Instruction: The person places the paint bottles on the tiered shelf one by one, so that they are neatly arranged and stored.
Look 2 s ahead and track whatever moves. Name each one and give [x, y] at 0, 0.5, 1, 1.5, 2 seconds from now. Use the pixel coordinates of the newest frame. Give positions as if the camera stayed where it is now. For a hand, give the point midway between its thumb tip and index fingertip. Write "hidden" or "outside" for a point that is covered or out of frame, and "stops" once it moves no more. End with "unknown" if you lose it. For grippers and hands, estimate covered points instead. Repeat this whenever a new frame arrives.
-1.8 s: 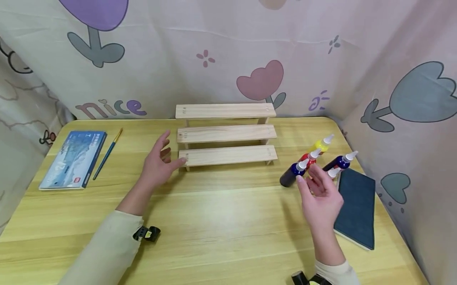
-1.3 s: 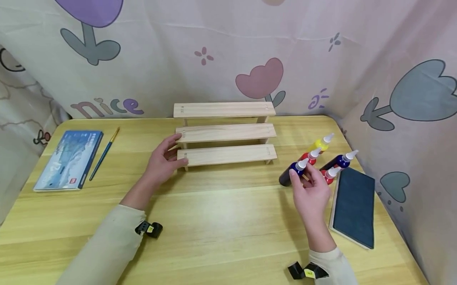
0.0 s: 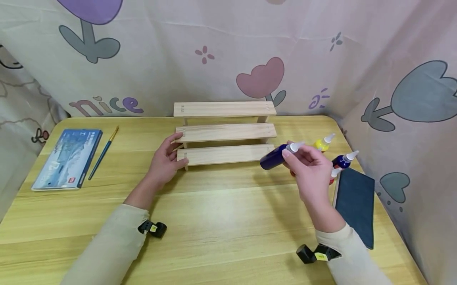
dark blue paint bottle: [276, 157] [260, 126] [228, 98] [209, 95] [204, 95]
right hand: [285, 149] [270, 114] [230, 82] [205, 75] [199, 76]

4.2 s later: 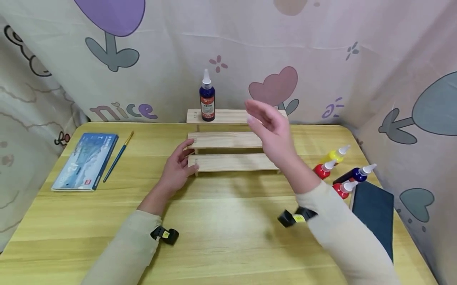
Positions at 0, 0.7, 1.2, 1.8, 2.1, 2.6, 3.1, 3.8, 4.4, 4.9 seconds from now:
red paint bottle: [341, 190] [341, 190] [341, 190] [333, 195] [333, 195] [330, 197] [330, 192] [319, 146] [294, 111] [279, 102]
right hand: [243, 110] [327, 189] [370, 201] [345, 189] [342, 188] [340, 191] [342, 182] [330, 132] [298, 90] [279, 84]

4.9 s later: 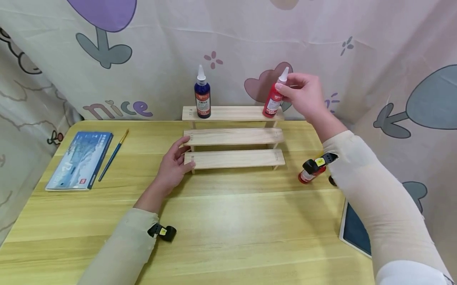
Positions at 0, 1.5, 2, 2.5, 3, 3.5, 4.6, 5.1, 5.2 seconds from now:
red paint bottle: [309, 174] [309, 174] [309, 174] [312, 171] [312, 171] [307, 167] [249, 125] [218, 120] [214, 121]
right hand: [275, 80] [315, 97] [329, 136] [320, 159] [319, 162] [316, 157] [251, 109] [213, 104] [208, 105]

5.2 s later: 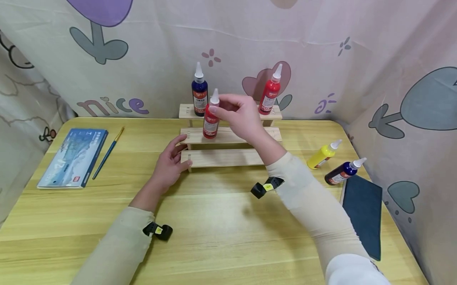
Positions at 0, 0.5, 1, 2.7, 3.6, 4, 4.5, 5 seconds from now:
red paint bottle: [211, 120] [202, 124] stops
right hand: [206, 103] [193, 109] [196, 106] [316, 169] [359, 162] [352, 164] [352, 166] [355, 167]

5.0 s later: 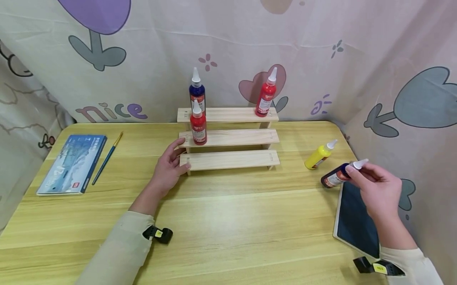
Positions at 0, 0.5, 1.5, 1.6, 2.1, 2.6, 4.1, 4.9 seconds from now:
dark blue paint bottle: [338, 176] [323, 164] [272, 125] [271, 125] [265, 123] stops
right hand: [351, 166] [335, 152] [275, 109] [272, 108] [265, 108] [275, 109] [329, 142] [321, 150]

